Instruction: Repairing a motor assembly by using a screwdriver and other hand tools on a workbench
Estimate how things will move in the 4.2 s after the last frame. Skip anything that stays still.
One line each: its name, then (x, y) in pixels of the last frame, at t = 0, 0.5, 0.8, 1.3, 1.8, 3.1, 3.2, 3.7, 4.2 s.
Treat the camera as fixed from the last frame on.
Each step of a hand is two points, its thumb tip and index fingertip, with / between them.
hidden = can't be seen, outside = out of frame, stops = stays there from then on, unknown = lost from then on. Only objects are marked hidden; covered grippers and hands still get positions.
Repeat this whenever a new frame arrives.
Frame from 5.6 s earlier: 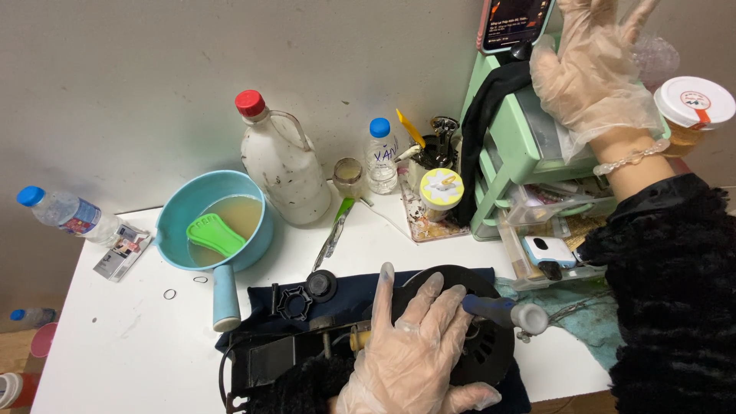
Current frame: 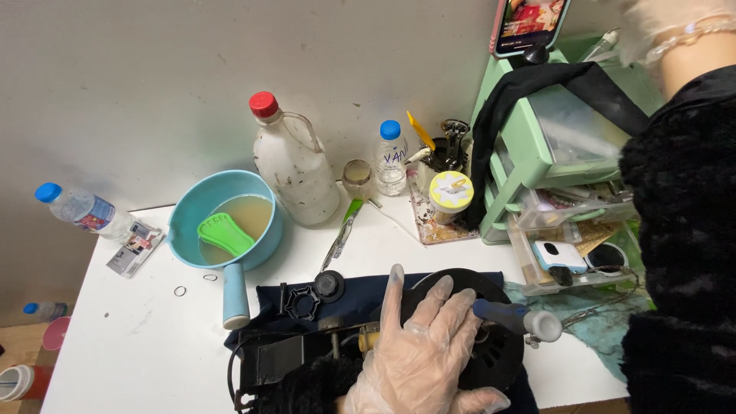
blue and gray screwdriver: (504, 315) (505, 316) (505, 317) (508, 322) (519, 267) (505, 252) (500, 254) (522, 297) (519, 298)
left hand: (506, 406)/(472, 315) (510, 404)/(473, 316) (506, 408)/(474, 315) (504, 408)/(503, 310) (515, 405)/(479, 305) (509, 407)/(475, 300) (507, 407)/(478, 295) (507, 403)/(489, 291) (508, 407)/(478, 306)

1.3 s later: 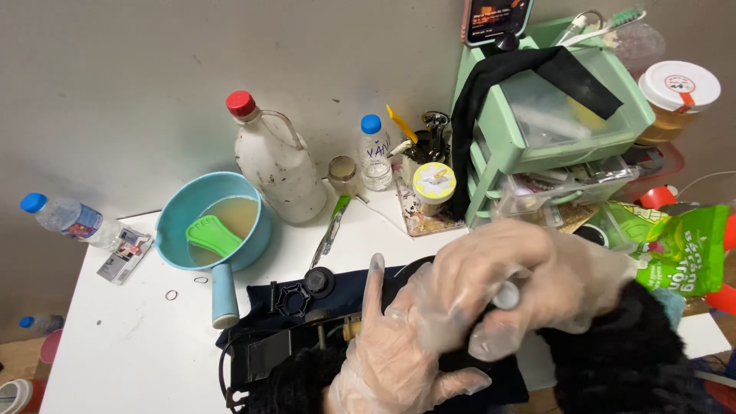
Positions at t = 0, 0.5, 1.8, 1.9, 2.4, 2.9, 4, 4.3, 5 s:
blue and gray screwdriver: (483, 297) (494, 245) (481, 231) (476, 233) (496, 272) (496, 275) (516, 263) (518, 262) (489, 255)
left hand: (487, 383)/(483, 288) (494, 377)/(460, 285) (493, 382)/(458, 282) (491, 382)/(460, 276) (490, 379)/(469, 271) (491, 382)/(460, 287) stops
right hand: (481, 345)/(467, 316) (483, 226)/(484, 247) (472, 238)/(462, 231) (492, 221)/(463, 248) (525, 286)/(476, 284) (501, 278)/(487, 259) (549, 272)/(542, 283) (545, 252)/(541, 266) (525, 185)/(512, 242)

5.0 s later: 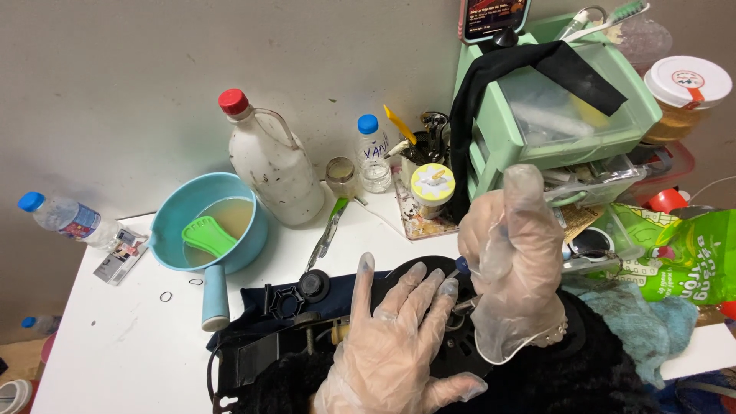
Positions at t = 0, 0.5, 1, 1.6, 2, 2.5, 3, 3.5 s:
blue and gray screwdriver: (477, 255) (476, 232) (498, 252) (491, 245) (481, 231) (439, 286) (419, 255) (228, 284)
left hand: (484, 389)/(451, 285) (484, 389)/(449, 284) (484, 389)/(450, 287) (483, 390)/(450, 289) (485, 389)/(450, 285) (478, 387)/(456, 283) (475, 362)/(437, 284) (359, 353)/(328, 304)
right hand: (513, 180)/(501, 241) (465, 197)/(479, 245) (516, 267)/(524, 275) (481, 253)/(498, 250) (465, 205)/(469, 224) (421, 315)/(412, 320) (475, 295)/(393, 226) (523, 398)/(366, 355)

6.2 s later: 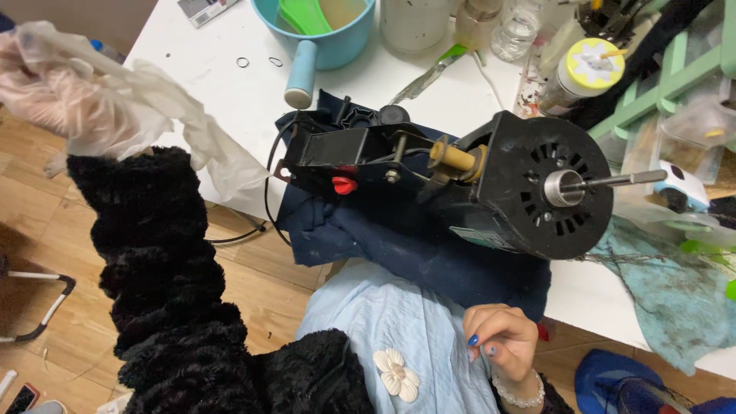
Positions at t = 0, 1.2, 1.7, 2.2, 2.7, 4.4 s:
blue and gray screwdriver: hidden outside (391, 259) outside (547, 377) (591, 367)
translucent disposable glove: (184, 121) (247, 98) stops
left hand: (40, 44)/(58, 41) (198, 74)/(149, 15) (344, 326)/(365, 292) (472, 411)/(516, 352) (446, 408)/(511, 376) (462, 395)/(506, 309)
right hand: (482, 345)/(471, 344) (459, 320)/(453, 326) (471, 360)/(485, 294) (590, 400)/(592, 386) (512, 337)/(521, 316) (541, 351)/(528, 353)

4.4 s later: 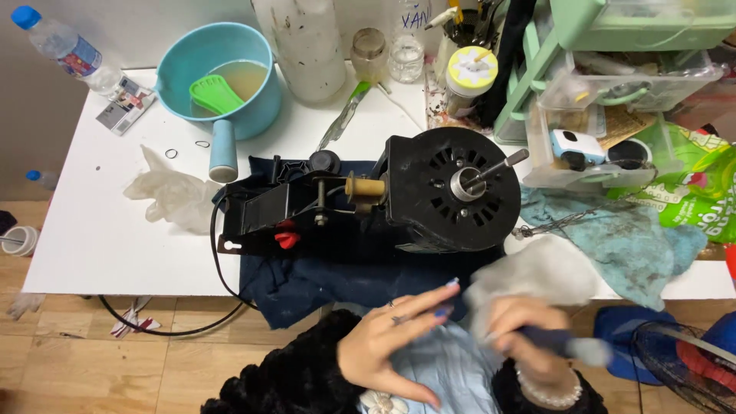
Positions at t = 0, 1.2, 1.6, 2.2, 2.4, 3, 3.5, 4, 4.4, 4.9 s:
blue and gray screwdriver: (546, 339) (644, 247) (654, 126) (543, 90) (551, 89) (554, 85) (549, 83) stops
translucent disposable glove: (529, 279) (151, 175) stops
left hand: (439, 410)/(446, 313) (180, 247)/(124, 222) (275, 283)/(236, 274) (490, 146)/(495, 108) (499, 149)/(512, 129) (516, 137)/(519, 123) (512, 127)/(520, 117) (514, 124)/(523, 116) (509, 123)/(523, 110) (508, 123)/(524, 109)
right hand: (498, 340)/(493, 345) (633, 256)/(645, 233) (694, 128)/(662, 131) (507, 104)/(521, 93) (514, 106)/(529, 89) (514, 113)/(532, 90) (510, 110)/(528, 92) (509, 107)/(525, 85) (508, 101)/(524, 85) (515, 101)/(528, 92)

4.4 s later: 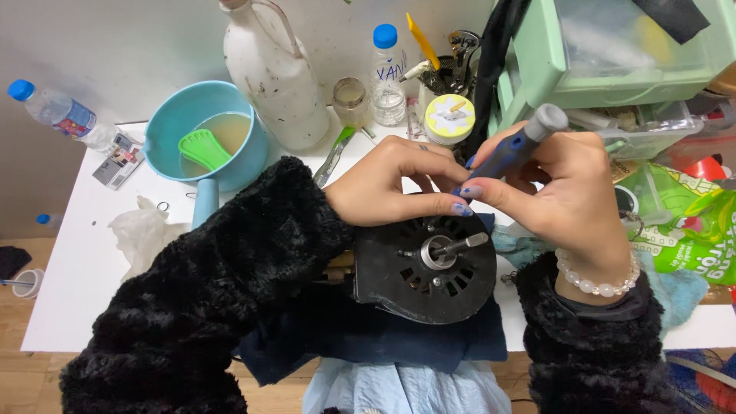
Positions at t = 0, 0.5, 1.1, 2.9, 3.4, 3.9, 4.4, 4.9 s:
left hand: (462, 211)/(477, 194) (460, 212)/(479, 194) (461, 215)/(479, 196) (467, 213)/(480, 189) (462, 217)/(482, 190) (459, 205)/(478, 185) (450, 201)/(474, 178) (448, 193)/(472, 174)

